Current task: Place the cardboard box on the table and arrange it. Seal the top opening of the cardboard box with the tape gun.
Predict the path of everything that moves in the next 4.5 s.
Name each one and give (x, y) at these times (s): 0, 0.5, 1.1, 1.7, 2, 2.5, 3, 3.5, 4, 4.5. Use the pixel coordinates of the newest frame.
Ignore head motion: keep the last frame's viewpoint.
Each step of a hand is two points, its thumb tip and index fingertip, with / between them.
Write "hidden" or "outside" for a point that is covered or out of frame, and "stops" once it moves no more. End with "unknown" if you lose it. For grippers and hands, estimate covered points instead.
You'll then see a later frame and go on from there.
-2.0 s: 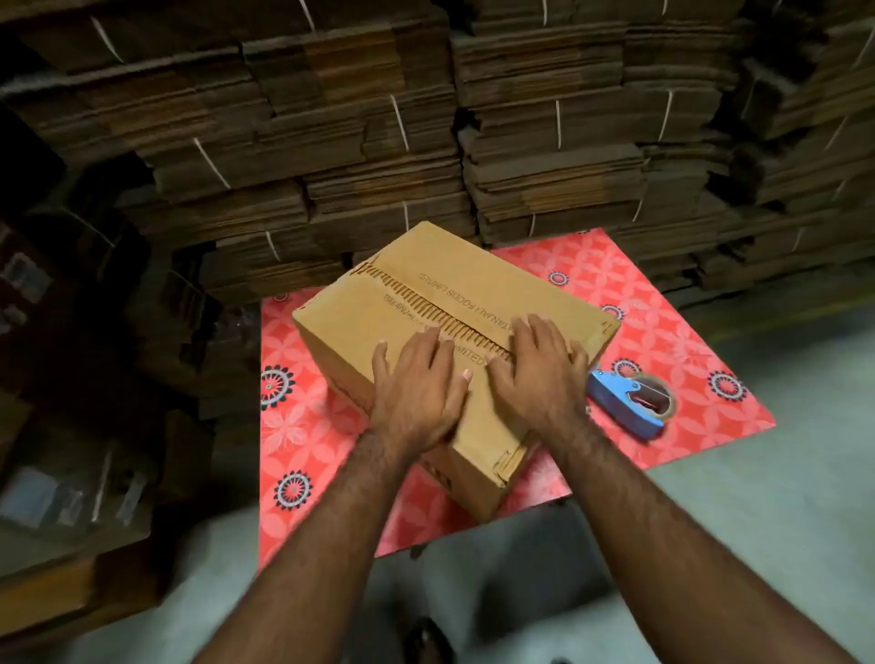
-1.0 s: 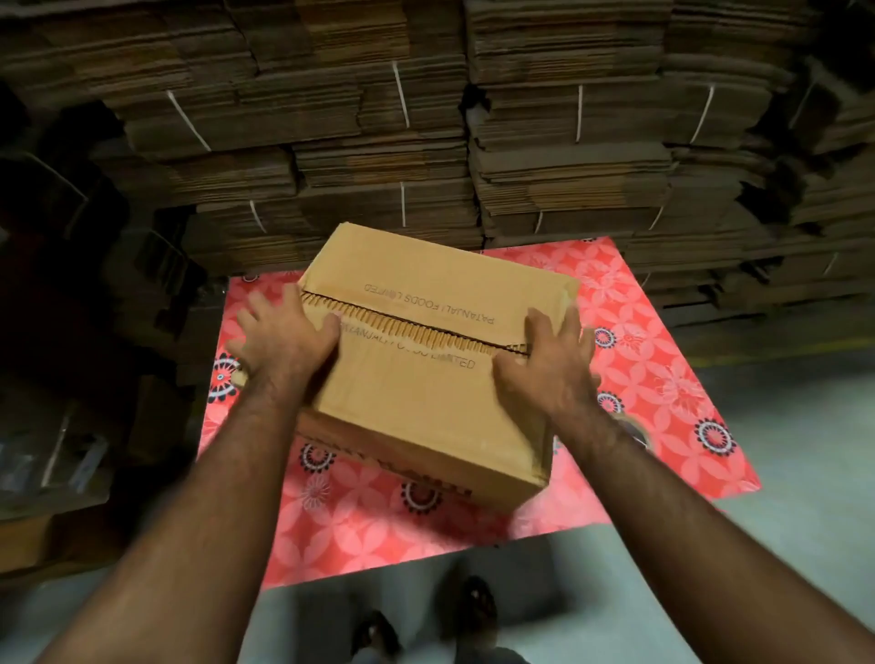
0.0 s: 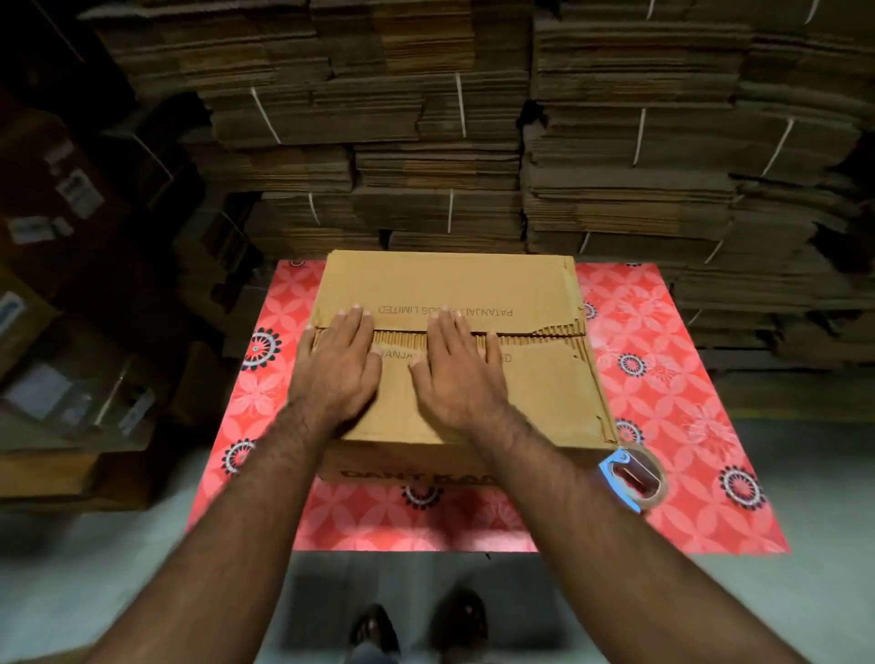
brown Dant Kanti cardboard box: (454, 359) (439, 358) (435, 356) (434, 363) stops
blue tape gun: (633, 478) (633, 478) (633, 478) (612, 474) (614, 468) (668, 380) (547, 273) (384, 285) (384, 288) (418, 263)
left hand: (376, 349)/(366, 311) (370, 338)/(362, 300) (343, 326)/(332, 295) (651, 458)/(636, 456) (643, 481)/(633, 472) (654, 371)/(651, 374) (449, 253)/(477, 282) (330, 269)/(351, 283) (315, 267)/(321, 281) (344, 239)/(342, 258)
right hand: (416, 356)/(438, 314) (540, 342)/(573, 316) (546, 331)/(563, 301) (628, 470)/(631, 466) (605, 467)/(622, 467) (705, 409)/(699, 364) (543, 321)/(571, 262) (379, 336)/(378, 264) (353, 327)/(382, 274) (407, 297)/(421, 242)

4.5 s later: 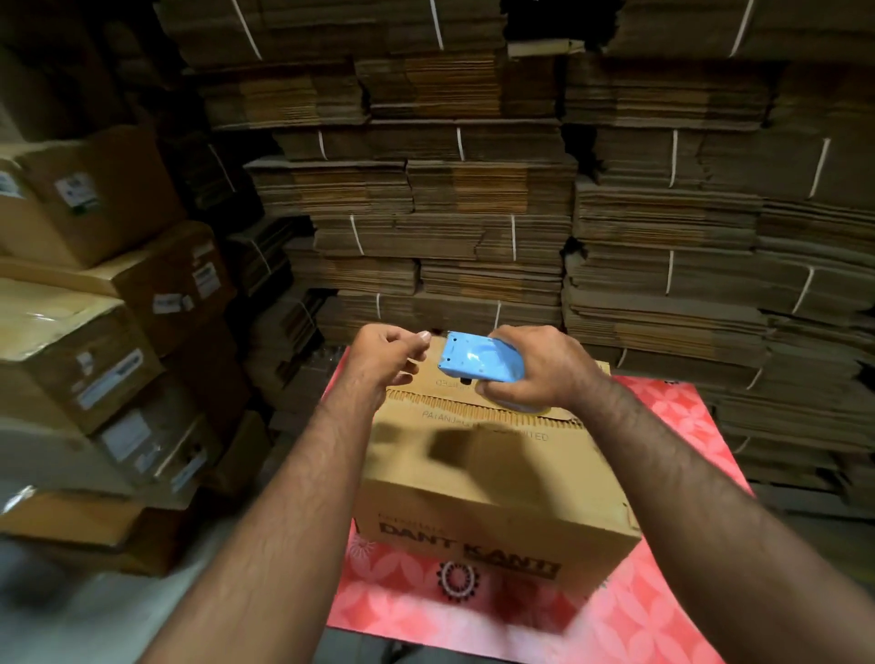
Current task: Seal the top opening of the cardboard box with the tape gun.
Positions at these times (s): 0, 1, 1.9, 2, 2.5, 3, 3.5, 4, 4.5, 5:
blue tape gun: (483, 359) (416, 365) (405, 372) (405, 374) (404, 376) (409, 377) (474, 375) (480, 394) stops
left hand: (429, 335)/(425, 349) (359, 368)/(355, 382) (375, 402)/(375, 405) (376, 397)/(374, 405) (362, 355)/(399, 391) (388, 410)/(385, 369) (401, 416)/(390, 373) (432, 421)/(431, 381) (436, 421)/(410, 383) (448, 429)/(447, 393)
right hand: (477, 383)/(489, 342) (419, 386)/(426, 354) (419, 393)/(425, 366) (419, 394)/(424, 366) (419, 396)/(415, 360) (419, 388)/(407, 355) (477, 391)/(461, 352) (484, 403)/(470, 373) stops

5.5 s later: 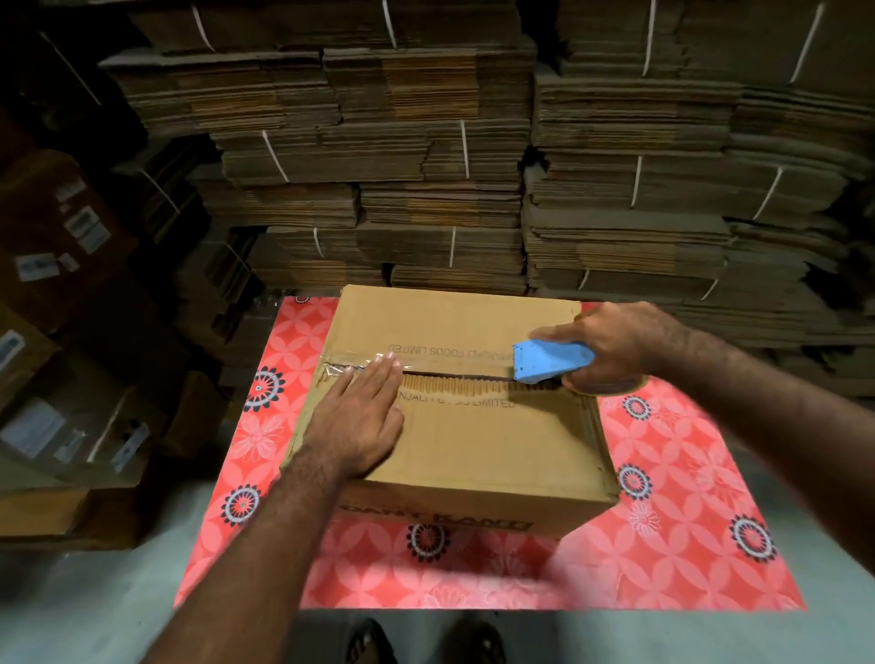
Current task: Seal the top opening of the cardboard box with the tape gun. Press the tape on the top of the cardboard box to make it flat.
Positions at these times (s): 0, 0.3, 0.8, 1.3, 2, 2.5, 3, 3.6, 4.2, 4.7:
blue tape gun: (555, 363) (607, 383) (612, 384) (612, 383) (692, 403) (657, 409) (630, 418) (632, 450) (637, 469) (637, 469)
left hand: (398, 403)/(398, 357) (401, 405)/(398, 360) (516, 422)/(497, 358) (632, 466)/(543, 373) (630, 473)/(542, 376) (643, 464)/(606, 379) (630, 461)/(607, 382) (636, 464)/(591, 408) (482, 405)/(480, 353) (434, 410)/(441, 363)
right hand: (556, 373)/(525, 323) (605, 395)/(574, 343) (606, 392)/(576, 341) (606, 394)/(577, 342) (683, 413)/(650, 358) (649, 421)/(622, 371) (612, 433)/(625, 393) (612, 482)/(622, 433) (518, 400)/(521, 359) (448, 405)/(458, 362)

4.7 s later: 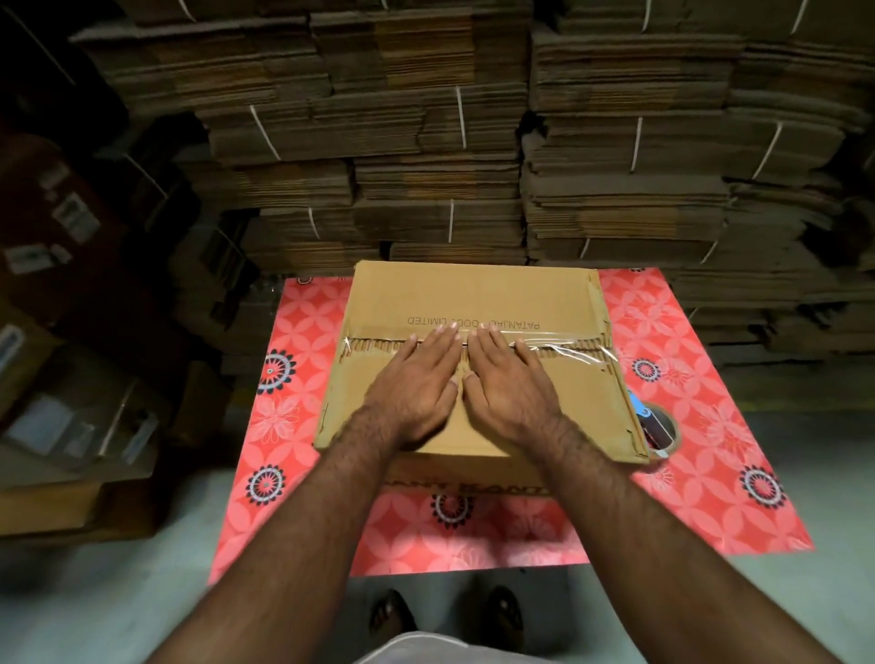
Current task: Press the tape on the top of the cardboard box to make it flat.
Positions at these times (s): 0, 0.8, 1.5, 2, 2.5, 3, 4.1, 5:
left hand: (456, 378)/(459, 332) (469, 378)/(461, 335) (471, 379)/(464, 335) (490, 377)/(482, 331) (452, 372)/(432, 331) (455, 373)/(434, 331) (347, 322)/(337, 342) (331, 318)/(330, 330)
right hand: (470, 372)/(476, 331) (512, 370)/(528, 332) (587, 348)/(618, 336) (598, 353)/(605, 364) (602, 340)/(605, 363) (604, 336)/(615, 357) (594, 322)/(613, 346) (613, 320)/(621, 325)

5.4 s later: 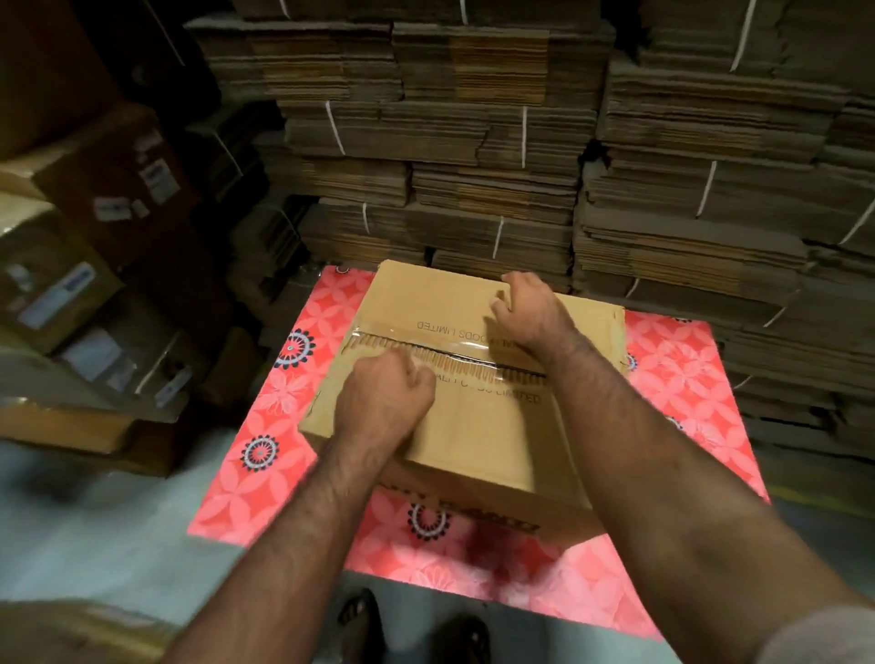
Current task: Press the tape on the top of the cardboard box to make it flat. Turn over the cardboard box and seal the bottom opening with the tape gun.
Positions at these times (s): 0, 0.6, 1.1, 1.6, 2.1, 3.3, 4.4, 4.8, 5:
brown Dant Kanti cardboard box: (465, 394) (481, 388) (498, 356) (492, 369) stops
blue tape gun: (648, 504) (648, 504) (648, 504) (648, 504) (638, 484) (792, 458) (410, 389) (468, 434) (481, 444)
left hand: (421, 364)/(408, 380) (453, 397)/(428, 409) (431, 329)/(409, 323) (413, 405)/(399, 362) (436, 401)/(430, 368) (590, 304)/(606, 346) (430, 297)/(432, 304) (401, 339)/(399, 354) (401, 364)/(398, 379)
right hand: (494, 299)/(506, 275) (510, 292)/(540, 280) (586, 329)/(598, 341) (567, 462)/(606, 431) (638, 479)/(648, 475) (666, 432)/(725, 365) (460, 389)/(510, 317) (487, 419)/(500, 338) (489, 429)/(493, 356)

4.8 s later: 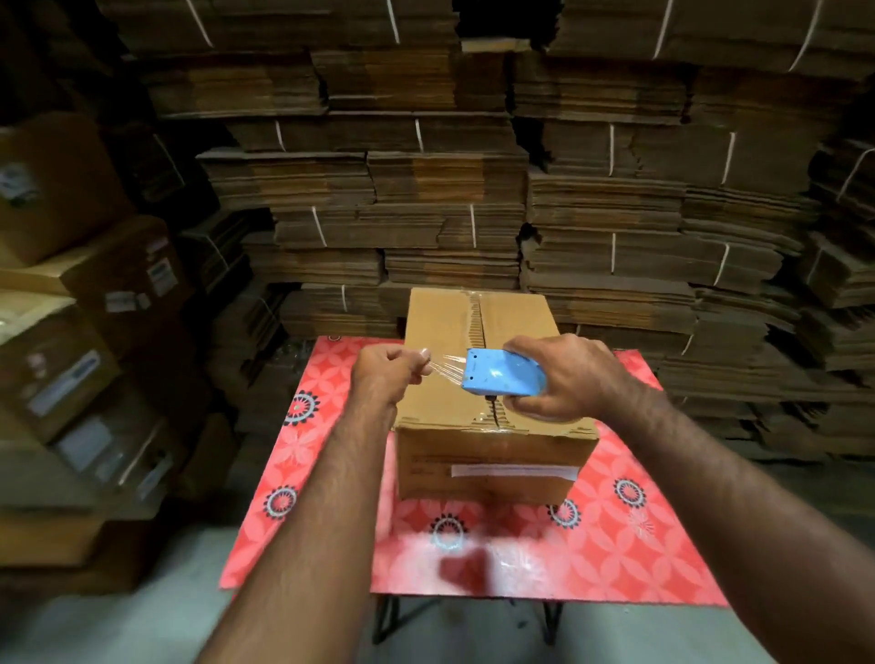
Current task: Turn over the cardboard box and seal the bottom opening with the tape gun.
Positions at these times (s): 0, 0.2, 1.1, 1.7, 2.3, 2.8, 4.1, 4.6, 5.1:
blue tape gun: (505, 374) (508, 389) (478, 405) (463, 406) (445, 405) (431, 407) (473, 405) (486, 409) (519, 406)
left hand: (429, 353)/(430, 363) (428, 375)/(427, 387) (397, 406)/(397, 424) (386, 418)/(388, 433) (387, 420)/(388, 438) (381, 422)/(377, 423) (399, 431)/(410, 407) (426, 458)/(429, 402) (435, 488)/(445, 416)
right hand: (503, 392)/(501, 339) (502, 406)/(496, 358) (470, 430)/(464, 387) (456, 431)/(457, 394) (446, 428)/(445, 391) (441, 427)/(440, 395) (484, 429)/(485, 395) (494, 431)/(491, 398) (514, 429)/(512, 393)

